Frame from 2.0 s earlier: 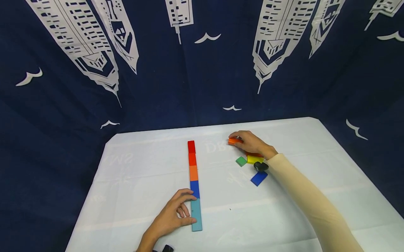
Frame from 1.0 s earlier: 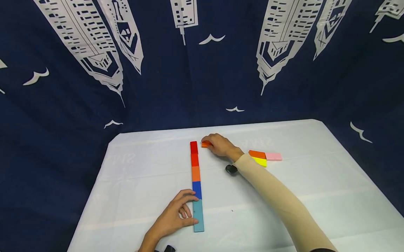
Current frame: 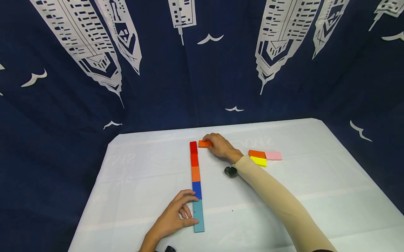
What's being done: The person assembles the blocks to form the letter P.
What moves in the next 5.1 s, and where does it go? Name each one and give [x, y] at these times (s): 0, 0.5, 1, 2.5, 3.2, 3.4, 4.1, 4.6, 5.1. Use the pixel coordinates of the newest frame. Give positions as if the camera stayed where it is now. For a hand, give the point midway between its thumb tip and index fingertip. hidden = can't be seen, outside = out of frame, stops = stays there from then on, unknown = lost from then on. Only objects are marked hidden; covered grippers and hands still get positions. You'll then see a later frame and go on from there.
orange rectangular block: [257, 154] [257, 154] [257, 154] [256, 153] [251, 149] [246, 146] [230, 144] [221, 146] [218, 145]
right hand: [210, 144] [209, 144] [217, 142] [260, 152] [254, 148] [249, 146] [232, 144] [224, 145] [220, 145]

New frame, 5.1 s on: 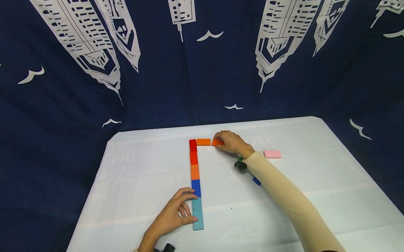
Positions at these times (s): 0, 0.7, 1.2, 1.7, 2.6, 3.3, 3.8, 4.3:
pink rectangular block: [273, 154] [273, 154] [273, 154] [273, 154] hidden [272, 153] [270, 153] [265, 145]
right hand: [219, 143] [216, 142] [216, 142] [227, 143] [269, 149] [276, 153] [273, 153] [268, 146]

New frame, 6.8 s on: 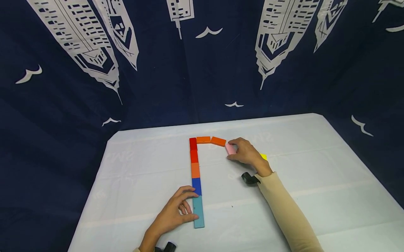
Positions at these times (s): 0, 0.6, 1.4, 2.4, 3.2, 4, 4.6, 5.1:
yellow rectangular block: [264, 157] [264, 157] [264, 157] [257, 156] [250, 152] [233, 161] [231, 161] [230, 162]
right hand: [233, 150] [233, 150] [250, 150] [260, 155] [253, 153] [237, 162] stops

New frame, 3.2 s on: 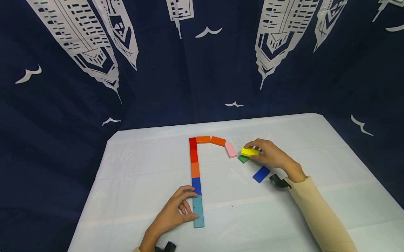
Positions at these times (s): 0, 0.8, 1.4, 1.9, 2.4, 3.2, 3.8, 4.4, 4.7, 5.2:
yellow rectangular block: [250, 152] [233, 161] [231, 160] stops
blue rectangular block: [261, 174] [261, 174] [261, 174] [261, 174] [261, 174] [261, 174] [261, 174] [261, 174] [261, 174] [254, 169]
right hand: [253, 153] [236, 162] [234, 162] [234, 162] [234, 162] [243, 161] [258, 171] [263, 176] [264, 176] [256, 170]

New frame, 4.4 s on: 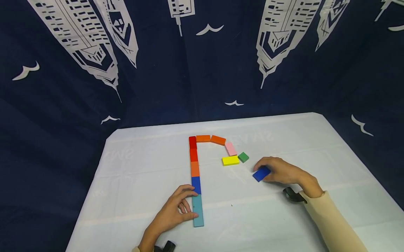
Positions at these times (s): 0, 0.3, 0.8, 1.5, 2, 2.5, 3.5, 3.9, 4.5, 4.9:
blue rectangular block: [261, 174] [261, 174] [254, 169] [238, 163] [227, 161] [216, 160] stops
right hand: [263, 176] [264, 175] [256, 169] [240, 165] [229, 162] [218, 161] [222, 161] [223, 162] [226, 160] [240, 154]

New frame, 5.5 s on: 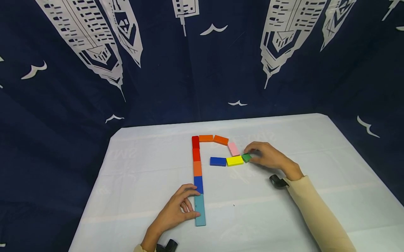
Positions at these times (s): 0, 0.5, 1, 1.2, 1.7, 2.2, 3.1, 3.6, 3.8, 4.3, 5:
small green square block: [246, 157] [246, 158] [248, 158] [248, 160] [250, 162] [250, 161] [208, 154] [206, 159] stops
right hand: [252, 157] [251, 158] [252, 159] [252, 161] [255, 162] [255, 161] [211, 156] [209, 160] [208, 161] [214, 161] [214, 162]

